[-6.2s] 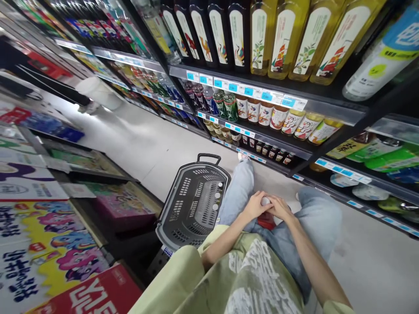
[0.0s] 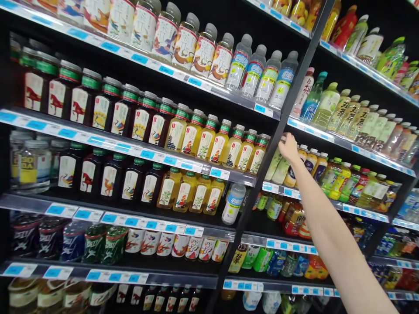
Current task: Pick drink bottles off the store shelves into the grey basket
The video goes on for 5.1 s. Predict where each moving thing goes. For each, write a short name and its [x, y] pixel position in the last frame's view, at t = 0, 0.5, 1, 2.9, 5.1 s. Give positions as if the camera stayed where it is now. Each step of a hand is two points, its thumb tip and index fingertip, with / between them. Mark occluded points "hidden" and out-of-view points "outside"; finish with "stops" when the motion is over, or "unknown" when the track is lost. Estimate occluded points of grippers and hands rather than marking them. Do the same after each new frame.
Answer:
pale green drink bottle: [282, 166] [284, 168] [295, 249] outside outside
right hand: [278, 138]/[280, 136] [297, 155]/[293, 159] [304, 244]/[297, 245] outside outside

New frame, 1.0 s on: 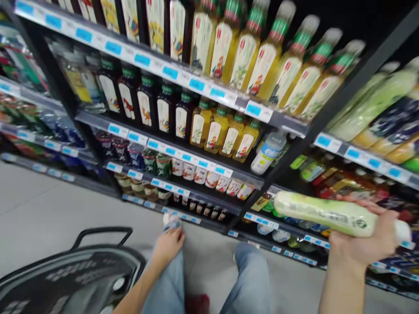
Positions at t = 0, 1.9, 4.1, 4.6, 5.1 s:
pale green drink bottle: [337, 215] [224, 267] [206, 284] [198, 281] [197, 298]
left hand: [181, 233]/[180, 237] [217, 303]/[215, 286] [207, 298]/[207, 283] [207, 294]/[199, 281] [190, 302]/[186, 302]
right hand: [357, 215]/[341, 213] [235, 237]/[232, 242] [201, 290]/[202, 274] [203, 310]/[201, 285] [201, 305]/[196, 294]

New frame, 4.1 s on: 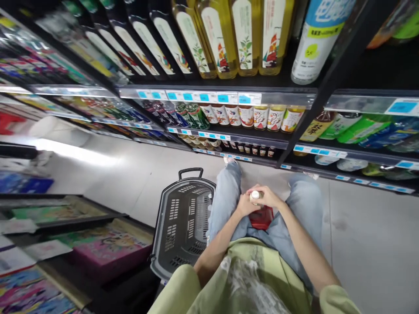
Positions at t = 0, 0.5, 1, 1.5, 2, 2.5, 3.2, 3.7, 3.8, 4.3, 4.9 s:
pale green drink bottle: [256, 197] [251, 195] [250, 205] [196, 206] [194, 244] [203, 250] hidden hidden hidden hidden hidden
left hand: [260, 205]/[259, 196] [258, 203]/[251, 195] [243, 207]/[240, 207] [176, 211]/[174, 217] [186, 242]/[183, 246] [205, 240]/[203, 248] [198, 233]/[197, 234] [226, 182]/[230, 180] [234, 181]/[237, 178] [224, 167]/[225, 168] [224, 164]/[226, 165]
right hand: [251, 201]/[249, 192] [258, 210]/[253, 197] [256, 208]/[250, 201] [264, 187]/[265, 183] [264, 192]/[266, 191] [264, 195]/[267, 194] [260, 195]/[260, 196] [260, 192]/[257, 191] [261, 192]/[257, 190] [262, 187]/[259, 184] [410, 79]/[396, 81]

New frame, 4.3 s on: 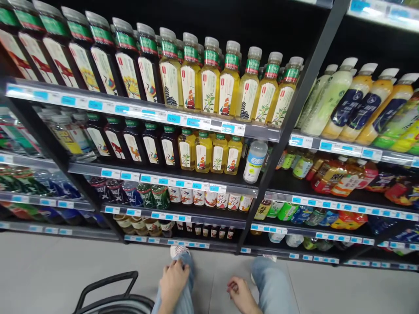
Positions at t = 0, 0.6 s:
right hand: [229, 293]/[226, 289] [294, 194]/[291, 193]

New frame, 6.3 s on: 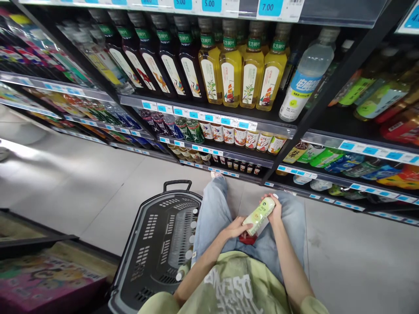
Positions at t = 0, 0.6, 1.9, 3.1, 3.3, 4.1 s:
pale green drink bottle: [259, 216] [253, 221] [238, 221] [167, 265] [173, 279] [179, 275]
left hand: [254, 225]/[251, 227] [251, 216]/[250, 211] [235, 226]/[234, 222] [171, 259]/[171, 259] [173, 281]/[174, 279] [181, 273]/[177, 274]
right hand: [270, 194]/[270, 196] [257, 197]/[261, 195] [233, 230]/[232, 208] [246, 229]/[245, 224] [246, 231]/[246, 227] [248, 230]/[248, 228]

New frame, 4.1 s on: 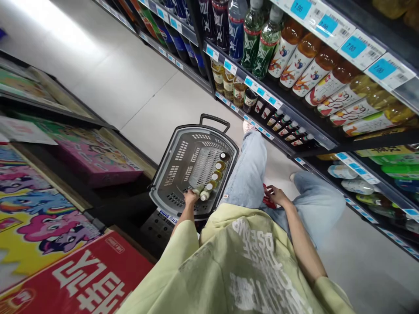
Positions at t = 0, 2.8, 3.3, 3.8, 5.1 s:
orange drink bottle with navy label: hidden hidden outside [306, 177] [268, 163]

